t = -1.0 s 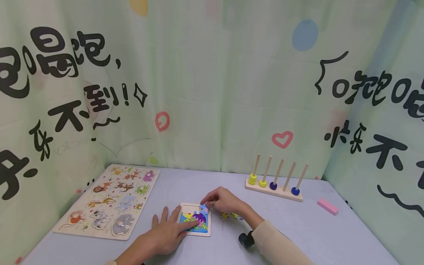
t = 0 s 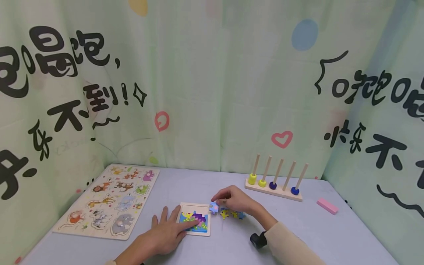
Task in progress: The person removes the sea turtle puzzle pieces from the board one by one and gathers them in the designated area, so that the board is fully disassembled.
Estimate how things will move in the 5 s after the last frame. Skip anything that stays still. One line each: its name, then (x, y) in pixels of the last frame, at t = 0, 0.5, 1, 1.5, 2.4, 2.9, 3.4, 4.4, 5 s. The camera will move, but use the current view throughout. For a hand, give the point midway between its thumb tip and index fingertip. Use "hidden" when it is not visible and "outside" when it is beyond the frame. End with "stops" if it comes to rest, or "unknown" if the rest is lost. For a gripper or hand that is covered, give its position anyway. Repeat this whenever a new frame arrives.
light blue corner puzzle piece: (213, 208) (226, 211) (242, 215) (253, 217) stops
right hand: (221, 201) (233, 202) (248, 207) (257, 209) (257, 211) (257, 211) (253, 208) (217, 205) (197, 206)

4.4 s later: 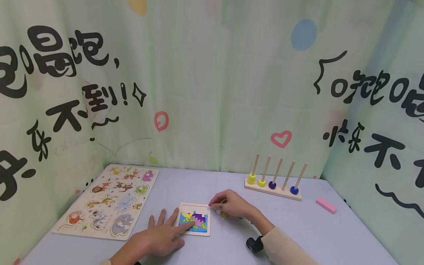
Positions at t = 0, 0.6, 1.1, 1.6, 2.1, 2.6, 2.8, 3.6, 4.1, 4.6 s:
right hand: (217, 205) (197, 206) (193, 208) stops

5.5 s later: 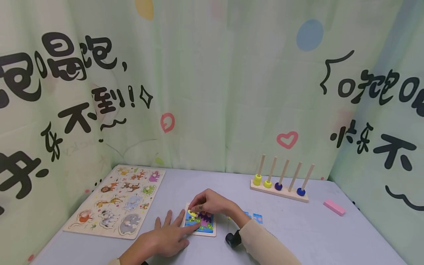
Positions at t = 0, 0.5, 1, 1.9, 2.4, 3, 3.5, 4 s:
yellow and blue puzzle piece: (193, 216) (201, 214) (213, 218) (229, 222) stops
right hand: (197, 208) (205, 207) (218, 210) (233, 214) (234, 215) (234, 215) (233, 215) (225, 212)

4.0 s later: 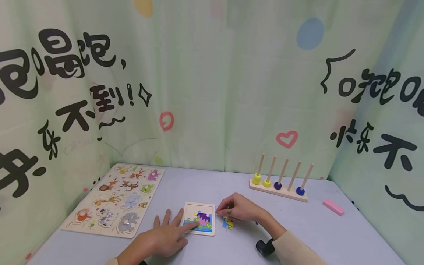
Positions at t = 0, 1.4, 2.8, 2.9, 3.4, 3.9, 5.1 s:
right hand: (223, 212) (203, 211) stops

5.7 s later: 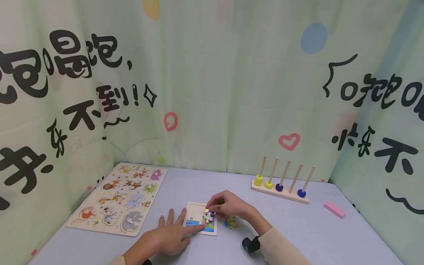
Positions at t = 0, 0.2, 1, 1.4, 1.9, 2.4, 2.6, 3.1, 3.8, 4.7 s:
purple, pink and green puzzle piece: (208, 216) (215, 219) (242, 225) (245, 228) stops
right hand: (214, 207) (221, 209) (245, 216) (248, 218) (248, 219) (249, 220) (249, 220) (250, 218) (241, 212) (216, 212)

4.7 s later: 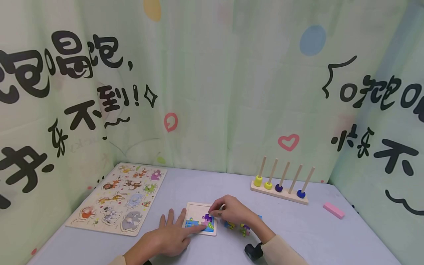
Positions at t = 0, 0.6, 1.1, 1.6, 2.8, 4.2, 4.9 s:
purple and blue puzzle piece: (209, 219) (209, 219) (209, 219) (209, 219) (215, 216) (249, 224) (258, 229)
right hand: (216, 213) (213, 212) (213, 213) (213, 212) (221, 208) (253, 217) (261, 221)

